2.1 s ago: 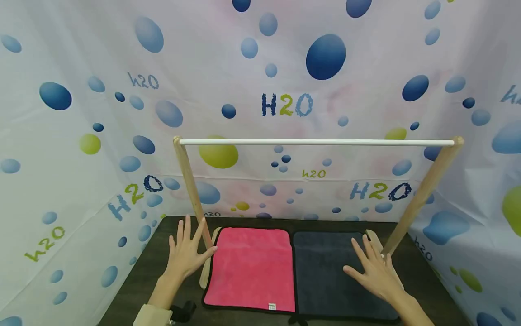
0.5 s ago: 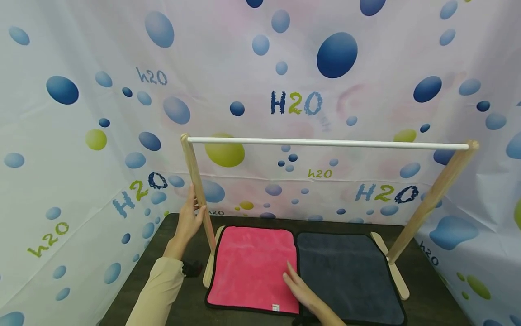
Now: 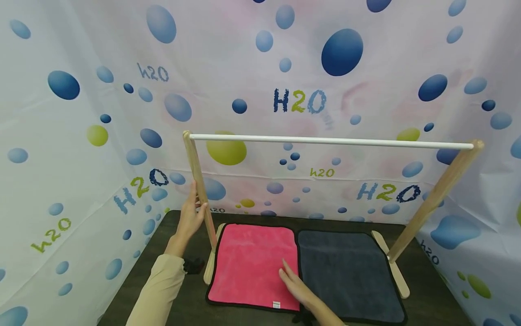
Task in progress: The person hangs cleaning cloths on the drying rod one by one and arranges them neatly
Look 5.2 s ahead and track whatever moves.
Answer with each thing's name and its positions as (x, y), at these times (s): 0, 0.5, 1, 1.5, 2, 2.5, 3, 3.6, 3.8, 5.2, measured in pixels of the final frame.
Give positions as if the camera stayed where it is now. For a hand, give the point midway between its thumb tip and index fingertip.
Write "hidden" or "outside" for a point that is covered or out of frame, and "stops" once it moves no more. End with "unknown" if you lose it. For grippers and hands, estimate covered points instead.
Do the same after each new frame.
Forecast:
pink cleaning cloth: (255, 265) (255, 265) (255, 265) (255, 265) (252, 265) (264, 255) (278, 221) (277, 173) (269, 148) (268, 141)
right hand: (280, 265) (290, 266) (296, 264) (292, 266) (282, 246) (278, 222) (285, 191) (275, 140) (271, 112) (289, 95)

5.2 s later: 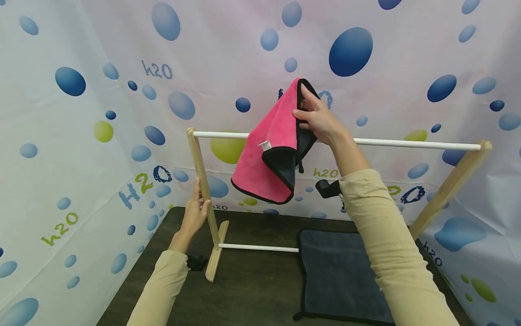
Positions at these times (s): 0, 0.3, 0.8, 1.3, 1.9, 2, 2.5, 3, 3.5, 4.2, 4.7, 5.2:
pink cleaning cloth: (272, 141) (273, 140) (272, 141) (272, 141) (273, 142) (273, 142) (274, 142) (274, 143) (274, 144) (259, 144) (243, 126) (252, 122)
left hand: (202, 189) (202, 189) (201, 189) (199, 183) (222, 187) (229, 188) (237, 190) (241, 182) (243, 175) (218, 149) (187, 108) (176, 82)
right hand: (294, 94) (294, 96) (294, 96) (294, 96) (295, 97) (295, 97) (294, 97) (295, 97) (295, 97) (301, 99) (303, 94) (319, 87)

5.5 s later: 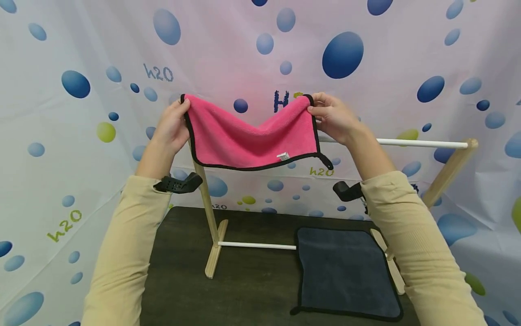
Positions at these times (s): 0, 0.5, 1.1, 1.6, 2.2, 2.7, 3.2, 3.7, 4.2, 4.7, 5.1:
pink cleaning cloth: (252, 138) (253, 149) (253, 153) (253, 157) (252, 158) (248, 153) (256, 157) stops
left hand: (190, 98) (192, 117) (190, 125) (190, 133) (194, 151) (188, 130) (193, 136) (195, 142) (194, 144) (197, 159) (199, 161)
right hand: (306, 105) (309, 121) (308, 128) (313, 139) (306, 162) (305, 140) (311, 152) (310, 162) (309, 160) (308, 171) (314, 161)

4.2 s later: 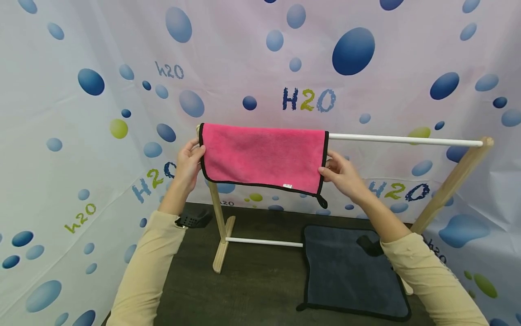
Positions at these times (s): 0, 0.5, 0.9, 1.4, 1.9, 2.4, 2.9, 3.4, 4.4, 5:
left hand: (204, 141) (206, 156) (208, 158) (207, 160) (206, 163) (205, 164) (205, 163) (205, 167) (208, 193) (216, 199)
right hand: (318, 158) (316, 169) (323, 158) (317, 172) (315, 169) (310, 169) (317, 170) (318, 180) (330, 204) (338, 220)

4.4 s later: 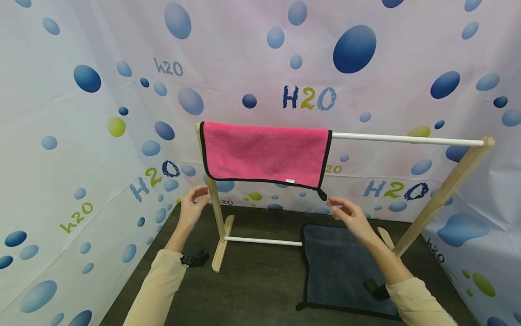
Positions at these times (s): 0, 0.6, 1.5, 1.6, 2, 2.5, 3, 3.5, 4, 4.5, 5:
left hand: (208, 192) (215, 198) stops
right hand: (330, 203) (339, 219) (365, 253) (366, 256) (371, 267) (387, 273) (402, 282) (405, 284) (406, 282) (395, 276) (393, 277)

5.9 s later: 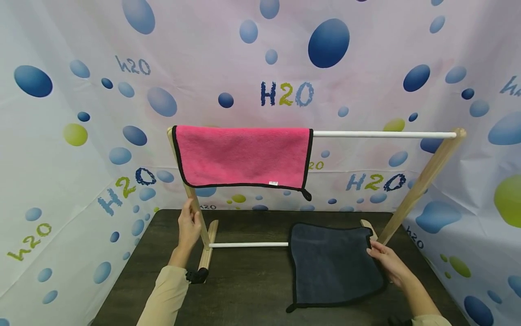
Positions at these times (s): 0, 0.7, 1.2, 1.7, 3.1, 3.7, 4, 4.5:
dark gray cleaning cloth: (335, 264) (332, 258) (346, 247) (364, 222) (385, 187) (389, 158) (394, 128) (384, 140)
right hand: (368, 247) (359, 224) (365, 211) (381, 191) (411, 147) (423, 110) (428, 65) (407, 83)

